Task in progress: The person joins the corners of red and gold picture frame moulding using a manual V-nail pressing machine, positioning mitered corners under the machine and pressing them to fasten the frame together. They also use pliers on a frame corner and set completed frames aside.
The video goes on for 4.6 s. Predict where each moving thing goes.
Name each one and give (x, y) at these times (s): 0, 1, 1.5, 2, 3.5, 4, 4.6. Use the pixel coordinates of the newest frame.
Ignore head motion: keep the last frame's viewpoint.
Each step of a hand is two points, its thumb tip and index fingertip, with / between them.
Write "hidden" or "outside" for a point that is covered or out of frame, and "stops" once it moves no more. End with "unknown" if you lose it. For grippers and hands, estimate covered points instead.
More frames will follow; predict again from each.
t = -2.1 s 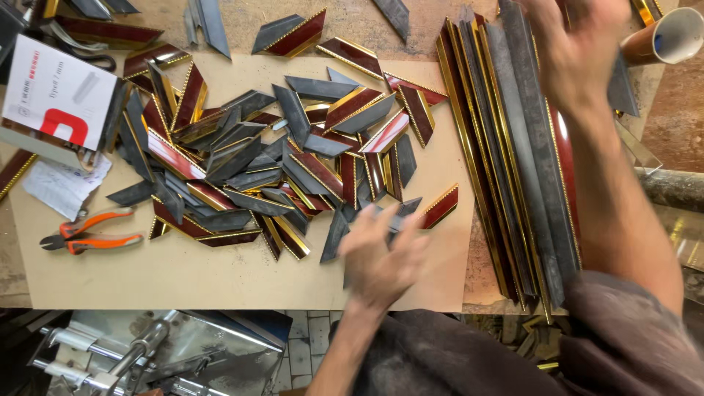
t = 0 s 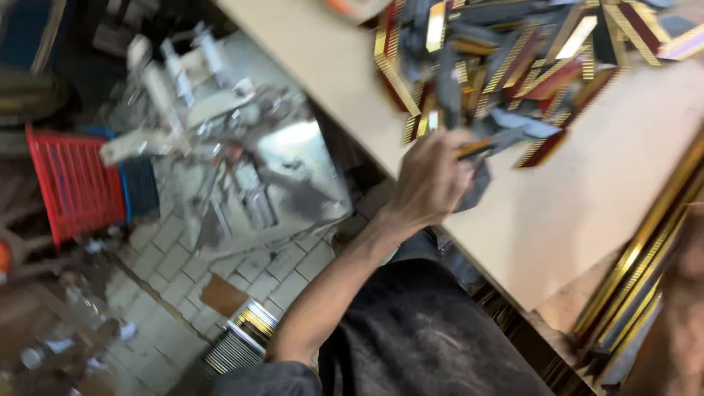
short red and gold moulding piece: (475, 148) (251, 165) (247, 166) (252, 159) hidden hidden hidden
long red and gold moulding strip: hidden (313, 205) (325, 213) (330, 208) (468, 259) stops
short red and gold moulding piece: hidden hidden hidden hidden (361, 218) (254, 213) (214, 197)
left hand: (465, 166)/(465, 147) (259, 182)/(241, 173) (255, 180)/(239, 173) (257, 177)/(242, 175) (371, 232)/(355, 217) (254, 227)/(249, 213) (314, 289)/(319, 251)

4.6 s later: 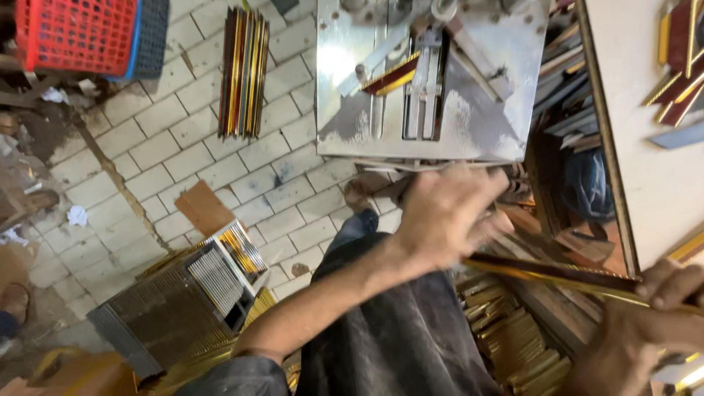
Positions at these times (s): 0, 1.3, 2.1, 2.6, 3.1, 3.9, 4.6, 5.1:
short red and gold moulding piece: hidden hidden hidden hidden hidden (703, 31) (470, 90) (447, 67)
long red and gold moulding strip: (689, 246) (689, 246) (689, 246) (689, 246) (689, 246) (535, 172) (396, 211) (400, 143)
short red and gold moulding piece: (393, 76) (410, 59) (410, 57) (392, 119) (353, 238) (251, 263) (241, 253) (257, 230)
long red and gold moulding strip: (572, 279) (519, 155) (522, 147) (503, 187) (461, 210) (399, 259) (312, 150) (319, 153)
left hand: (498, 224)/(494, 186) (402, 91)/(391, 70) (407, 87)/(387, 78) (393, 139)/(386, 122) (460, 196)/(444, 205) (389, 242)/(369, 241) (341, 140)/(345, 113) (382, 117)/(382, 87)
right hand: outside (456, 97)/(464, 79) (458, 91)/(466, 79) (521, 215)/(534, 183) (690, 212)/outside (552, 135)/(602, 115) (463, 148)/(471, 112) (461, 107)/(456, 90)

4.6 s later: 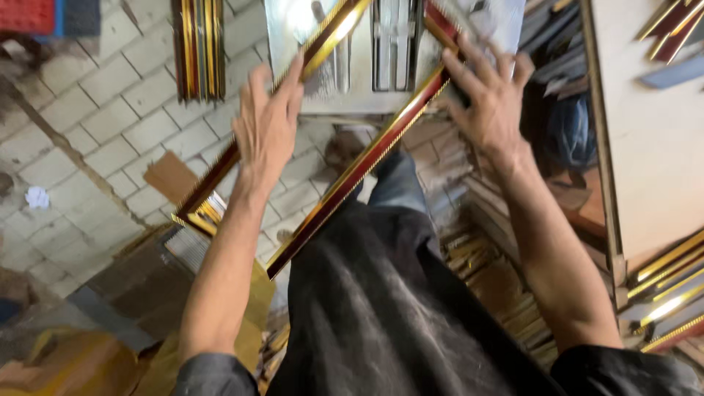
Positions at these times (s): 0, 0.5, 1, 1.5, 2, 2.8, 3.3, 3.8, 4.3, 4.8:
short red and gold moulding piece: (442, 24) outside outside (439, 1) (413, 19) (199, 232) (202, 214) (201, 209) (196, 204) (195, 205)
long red and gold moulding strip: (363, 167) (360, 99) (357, 96) (321, 143) (277, 160) (274, 112) (268, 100) (276, 94) (279, 87) (278, 88)
short red and gold moulding piece: (198, 224) (205, 210) (206, 214) (189, 199) (121, 223) (417, 16) outside outside outside outside
long red and gold moulding strip: (269, 105) (277, 107) (278, 105) (305, 79) (251, 99) (347, 127) (336, 120) stops
left hand: (302, 92)/(302, 58) (346, 62)/(342, 24) (358, 38)/(346, 16) (299, 82)/(271, 54) (171, 242)/(163, 247) (389, 17)/outside (352, 42)/(345, 11) (359, 36)/(347, 9) stops
right hand: (436, 94)/(444, 51) (433, 45)/(426, 24) (426, 44)/(435, 22) (414, 43)/(439, 27) (436, 34)/outside (423, 50)/(452, 2) (421, 49)/(438, 20) (430, 42)/(424, 13) (434, 35)/(430, 13) (423, 41)/(441, 4)

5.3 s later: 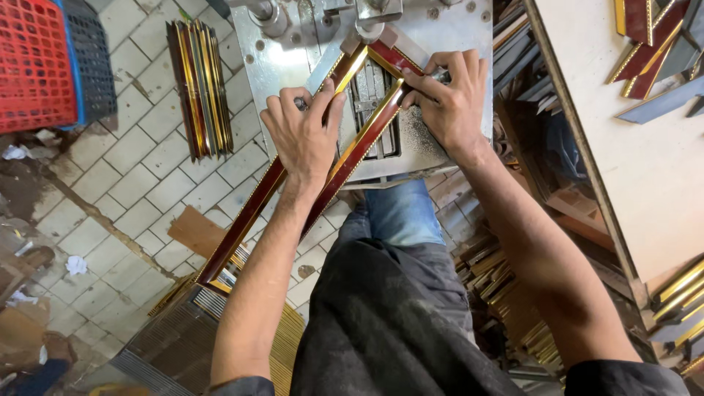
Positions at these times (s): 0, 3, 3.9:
short red and gold moulding piece: hidden (321, 131) (349, 56)
left hand: (344, 102)/(330, 89) (330, 145)/(320, 139) (348, 83)/(337, 66)

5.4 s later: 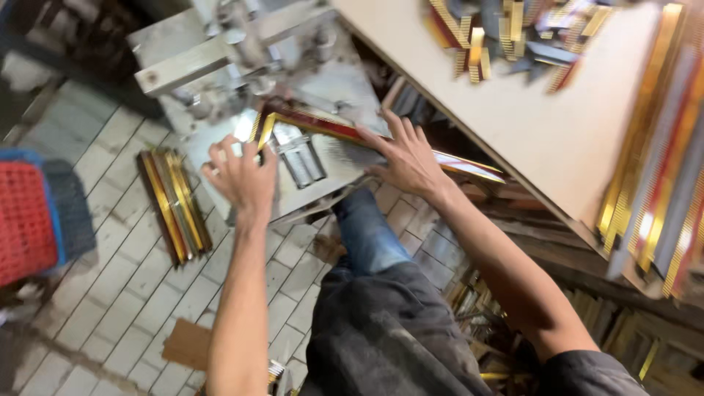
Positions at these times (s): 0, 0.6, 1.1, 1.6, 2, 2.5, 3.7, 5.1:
long red and gold moulding strip: (380, 141) (606, 68) (579, 105) stops
short red and gold moulding piece: hidden hidden (381, 77) (443, 176) (355, 230) (278, 144) (271, 125) (268, 124)
long red and gold moulding strip: hidden hidden hidden hidden (394, 190) (416, 170) (390, 145) (392, 145)
left hand: (269, 147)/(258, 150) (383, 86)/(413, 65) (388, 84)/(388, 70) (449, 184)/(437, 171) (365, 236)/(350, 241) (282, 158)/(269, 147) (279, 145)/(261, 135) (279, 141)/(256, 148)
right hand: (374, 168)/(364, 129) (586, 134)/(610, 103) (611, 154)/(625, 150) unknown

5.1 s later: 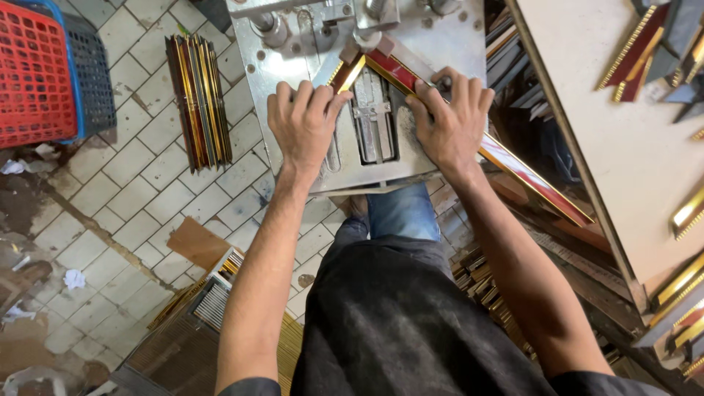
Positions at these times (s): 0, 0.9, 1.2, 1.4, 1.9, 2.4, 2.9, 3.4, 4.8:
short red and gold moulding piece: hidden hidden hidden hidden outside (395, 76) (395, 79) (383, 74) (407, 84)
long red and gold moulding strip: (690, 211) (690, 211) (690, 211) outside outside (359, 248) (359, 225) (347, 172) (310, 213)
short red and gold moulding piece: (348, 73) (289, 268) (324, 270) (351, 272) (313, 244) (223, 381) (219, 302) (219, 302) (212, 255)
long red and gold moulding strip: (484, 143) (418, 239) (428, 215) (457, 216) (508, 238) (273, 272) (280, 170) (274, 190) (301, 141)
left hand: (354, 97)/(326, 99) (403, 220)/(415, 200) (422, 210)/(414, 199) (463, 200)/(452, 200) (478, 218)/(445, 209) (276, 270)/(268, 260) (300, 166)/(292, 139) (343, 122)/(330, 97) (253, 255)/(229, 258)
right hand: (411, 99)/(422, 89) (476, 250)/(482, 220) (692, 174)/outside (685, 175)/(697, 166) (553, 178)/(508, 171) (395, 106)/(420, 77) (407, 130)/(406, 102) (404, 113)/(394, 99) (422, 73)/(436, 76)

